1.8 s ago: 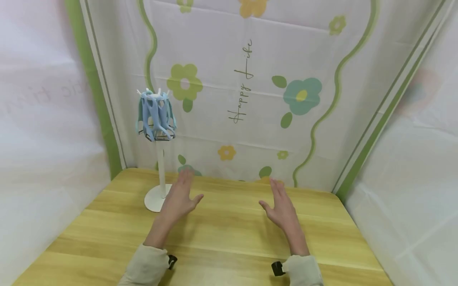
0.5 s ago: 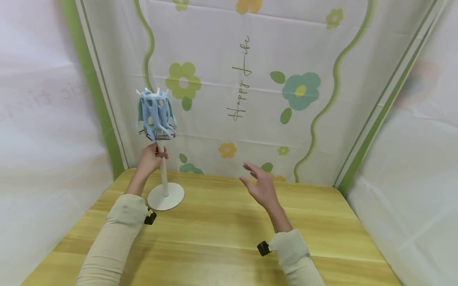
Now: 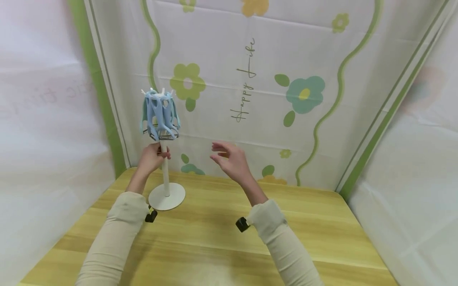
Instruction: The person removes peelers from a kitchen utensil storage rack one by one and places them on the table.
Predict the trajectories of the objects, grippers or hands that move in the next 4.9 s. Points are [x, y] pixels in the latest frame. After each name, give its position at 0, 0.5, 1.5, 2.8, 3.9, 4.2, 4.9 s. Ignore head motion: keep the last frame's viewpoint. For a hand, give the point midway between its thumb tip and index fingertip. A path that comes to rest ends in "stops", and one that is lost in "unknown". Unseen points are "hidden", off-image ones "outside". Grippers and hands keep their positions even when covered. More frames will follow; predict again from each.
light blue Y-shaped peeler: [162, 118] [162, 118] [164, 119] [172, 117] [196, 152] [198, 161] [194, 182]
right hand: [210, 150] [185, 134] [164, 116] [170, 114] [192, 148] [195, 157] [192, 177]

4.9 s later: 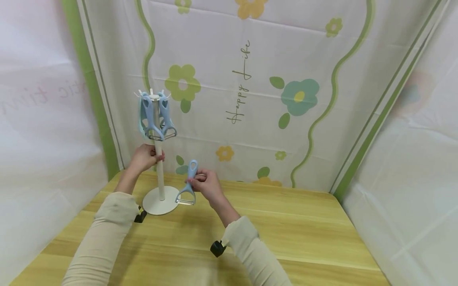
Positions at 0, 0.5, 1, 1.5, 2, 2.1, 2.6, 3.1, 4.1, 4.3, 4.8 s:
light blue Y-shaped peeler: [190, 184] [187, 194] [184, 205] [183, 212] [181, 221] [180, 222] [176, 227] [177, 227] [176, 229] stops
right hand: [187, 179] [185, 189] [184, 198] [182, 206] [181, 214] [180, 215] [176, 220] [177, 222] [178, 223] [179, 223] [181, 215]

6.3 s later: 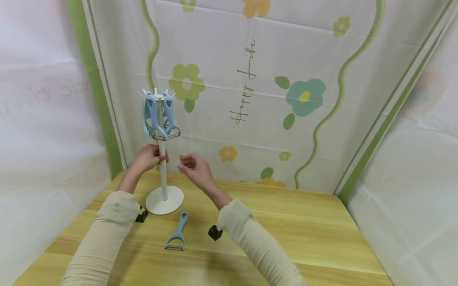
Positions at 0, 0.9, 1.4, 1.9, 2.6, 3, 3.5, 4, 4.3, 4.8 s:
light blue Y-shaped peeler: [170, 118] [170, 118] [169, 119] [170, 120] [173, 117] [175, 121] [179, 130] [186, 138] [188, 144] [192, 154]
right hand: [177, 163] [172, 124] [171, 112] [168, 115] [169, 113] [171, 118] [174, 126] [182, 134] [184, 140] [188, 150]

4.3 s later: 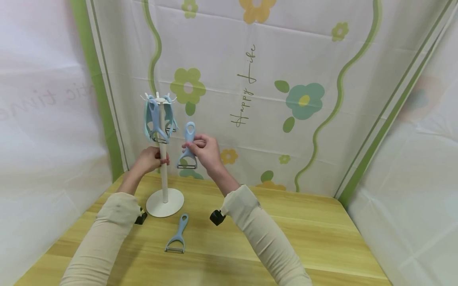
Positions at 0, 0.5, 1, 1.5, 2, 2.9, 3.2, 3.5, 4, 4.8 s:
light blue Y-shaped peeler: [189, 146] [193, 157] [194, 170] [197, 185] [200, 200] [199, 217] [198, 221] [197, 226] [197, 231] [197, 234]
right hand: [185, 142] [189, 152] [192, 165] [197, 180] [198, 195] [197, 212] [196, 216] [197, 219] [197, 224] [198, 227]

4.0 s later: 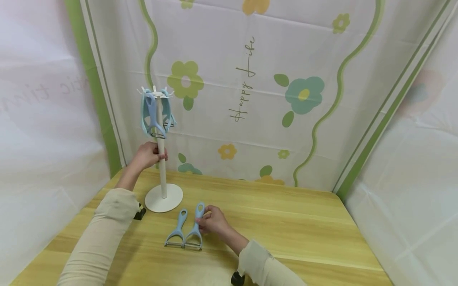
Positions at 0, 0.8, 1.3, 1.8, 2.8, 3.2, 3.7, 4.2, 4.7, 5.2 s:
light blue Y-shaped peeler: [154, 117] [154, 117] [154, 117] [154, 117] [158, 117] [162, 116] stops
right hand: [196, 220] [197, 222] [197, 223] [197, 221] [197, 215] [194, 209] [191, 198] [189, 179] [183, 154] [178, 130]

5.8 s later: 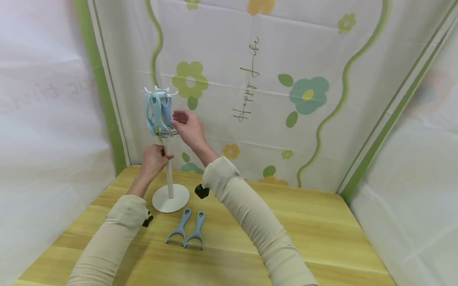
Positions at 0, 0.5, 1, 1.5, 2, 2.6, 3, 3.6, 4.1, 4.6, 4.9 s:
light blue Y-shaped peeler: [168, 116] [169, 119] [171, 114] [175, 122] [180, 138] [189, 153] [193, 162] [200, 169] [204, 181] [209, 193] [211, 200]
right hand: [170, 116] [166, 116] [167, 112] [171, 121] [176, 137] [184, 153] [188, 162] [196, 169] [200, 181] [205, 193] [207, 199]

